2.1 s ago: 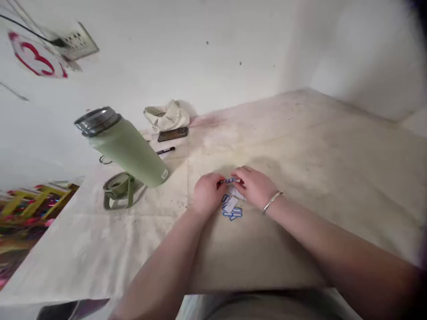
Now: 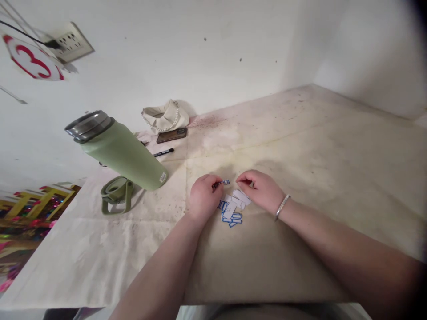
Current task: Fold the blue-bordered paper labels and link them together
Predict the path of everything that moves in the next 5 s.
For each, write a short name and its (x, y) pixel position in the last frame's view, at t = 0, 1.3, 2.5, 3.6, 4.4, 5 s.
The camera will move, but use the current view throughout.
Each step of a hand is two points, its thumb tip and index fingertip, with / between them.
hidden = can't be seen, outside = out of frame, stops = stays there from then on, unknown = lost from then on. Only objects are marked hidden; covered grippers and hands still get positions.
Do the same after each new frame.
blue-bordered paper label: (230, 210) (231, 210) (233, 189) (233, 188) (233, 187) (237, 188)
left hand: (220, 184)/(222, 184) (221, 187)/(223, 187) (222, 188)/(224, 187) (227, 189)/(229, 190) stops
right hand: (240, 183)/(237, 185) (234, 215)/(233, 209) (237, 192)/(236, 195) (239, 189)/(231, 191) (238, 189)/(231, 190) (235, 191)/(231, 183)

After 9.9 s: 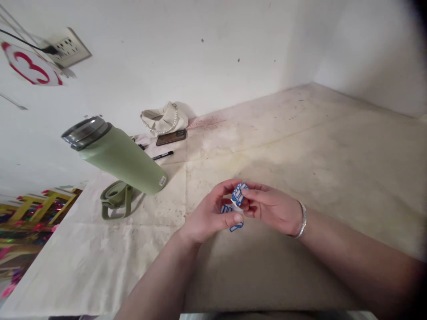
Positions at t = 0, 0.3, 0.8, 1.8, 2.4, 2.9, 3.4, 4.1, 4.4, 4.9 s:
linked blue-bordered paper labels: (238, 194) (238, 202) (239, 202) (240, 203) (241, 188) (240, 190) stops
left hand: (244, 220)/(243, 183) (246, 228)/(250, 190) (249, 224)/(249, 193) (249, 224)/(250, 193) (241, 196)/(237, 194) (240, 196)/(234, 200) (236, 195)/(233, 195) (234, 196)/(235, 197) (235, 195)/(233, 194) (238, 196)/(237, 201)
right hand: (241, 193)/(239, 195) (239, 201)/(234, 200) (239, 201)/(233, 202) (239, 200)/(234, 201) (235, 192)/(243, 198) (235, 195)/(242, 200) stops

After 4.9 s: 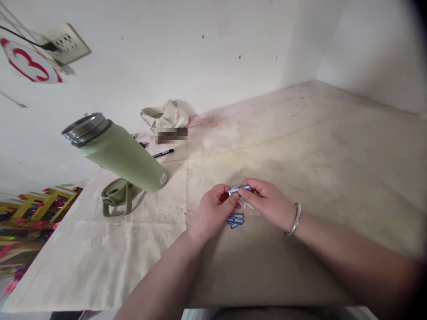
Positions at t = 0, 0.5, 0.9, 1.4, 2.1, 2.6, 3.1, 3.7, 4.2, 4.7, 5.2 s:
left hand: (239, 193)/(238, 198) (237, 192)/(234, 197) (236, 191)/(231, 197) (235, 190)/(231, 195) (229, 187)/(226, 192) stops
right hand: (237, 190)/(243, 199) (237, 191)/(244, 200) (238, 191)/(244, 199) (238, 191)/(246, 200) (238, 188)/(244, 198) (239, 208)/(239, 203) (247, 205)/(243, 194) (253, 204)/(250, 193) (252, 201)/(252, 203) (252, 215)/(247, 213) (245, 204)/(244, 207)

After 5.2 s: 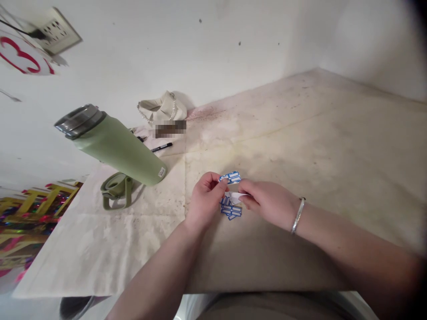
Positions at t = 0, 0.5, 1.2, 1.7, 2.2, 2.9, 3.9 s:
linked blue-bordered paper labels: (230, 178) (230, 178) (231, 179) (231, 182) (234, 185) (239, 183) (226, 175)
blue-bordered paper label: (236, 196) (233, 201) (244, 177) (239, 183) (242, 180) (242, 181) hidden
left hand: (228, 180)/(224, 184) (227, 179)/(224, 184) (229, 181)/(226, 185) (232, 184)/(228, 187) (236, 187)/(233, 190) (232, 182)/(233, 186) (222, 176)/(220, 180)
right hand: (243, 196)/(241, 199) (240, 194)/(233, 202) (248, 175)/(237, 174) (243, 185)/(240, 183) (243, 184)/(241, 175) (241, 184)/(244, 188) (245, 201)/(246, 204)

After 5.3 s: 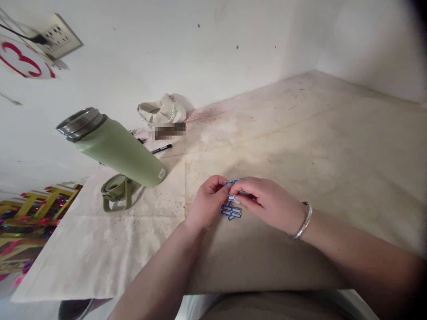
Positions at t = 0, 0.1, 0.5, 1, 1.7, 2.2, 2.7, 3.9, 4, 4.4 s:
linked blue-bordered paper labels: (232, 184) (232, 184) (232, 185) (231, 183) (232, 186) (233, 187) (233, 188) (235, 191) stops
left hand: (234, 184)/(231, 189) (234, 184)/(231, 189) (235, 185)/(232, 189) (233, 184)/(230, 189) (235, 186)/(232, 190) (238, 188)/(235, 192) (237, 189)/(235, 193) (238, 188)/(238, 194) stops
right hand: (238, 195)/(233, 201) (239, 194)/(235, 200) (240, 191)/(237, 196) (239, 191)/(235, 194) (239, 192)/(235, 195) (240, 193)/(240, 195) stops

